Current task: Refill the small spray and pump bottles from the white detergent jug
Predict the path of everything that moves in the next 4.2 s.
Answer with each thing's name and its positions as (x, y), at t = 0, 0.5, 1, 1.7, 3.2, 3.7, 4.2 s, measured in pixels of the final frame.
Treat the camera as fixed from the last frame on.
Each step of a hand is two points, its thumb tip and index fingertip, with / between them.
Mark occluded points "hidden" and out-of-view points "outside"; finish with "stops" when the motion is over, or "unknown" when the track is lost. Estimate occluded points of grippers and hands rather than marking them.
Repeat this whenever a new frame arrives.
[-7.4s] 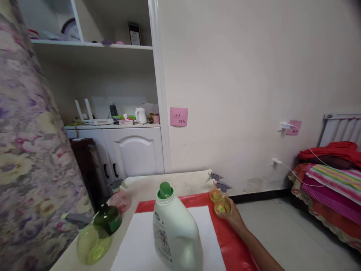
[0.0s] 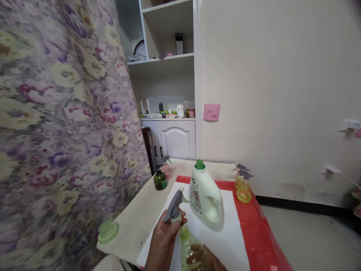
white detergent jug: (205, 197) (205, 197) (205, 197) (205, 197) (202, 198) (210, 196) (215, 225)
light green spray bottle: (192, 253) (194, 253) (193, 246) (195, 245) hidden hidden (186, 237)
grey and green trigger spray head: (175, 207) (143, 193) (166, 207) (165, 214) stops
left hand: (179, 220)/(180, 210) (153, 202)/(150, 192) (161, 215)/(164, 211) (169, 236)/(170, 227) unknown
right hand: (200, 244)/(191, 250) (203, 262)/(197, 245) (202, 241)/(195, 244) (199, 260)/(198, 232) (207, 197)/(211, 200) (218, 190)/(226, 206) (223, 221)/(231, 232)

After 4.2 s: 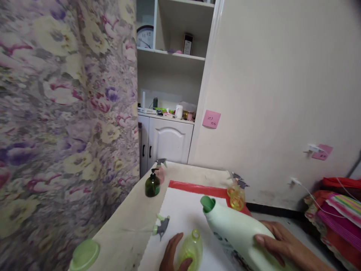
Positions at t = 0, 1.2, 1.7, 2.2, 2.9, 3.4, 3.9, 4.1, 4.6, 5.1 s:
left hand: (184, 254)/(182, 235) (200, 240)/(202, 231) stops
right hand: (257, 236)/(259, 247) (257, 251)/(253, 246) unknown

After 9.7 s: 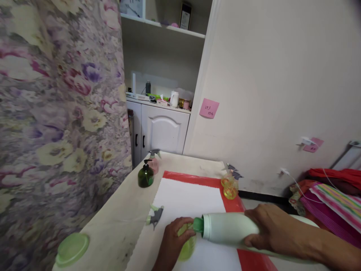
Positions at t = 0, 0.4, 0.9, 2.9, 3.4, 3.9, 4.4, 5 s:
white detergent jug: (240, 233) (240, 233) (239, 235) (195, 192) stops
light green spray bottle: (187, 243) (187, 243) (185, 243) hidden hidden (197, 250) (194, 250) (196, 253)
grey and green trigger spray head: (156, 216) (156, 216) (156, 216) (156, 216) (156, 216) (155, 217) (161, 210) (191, 212)

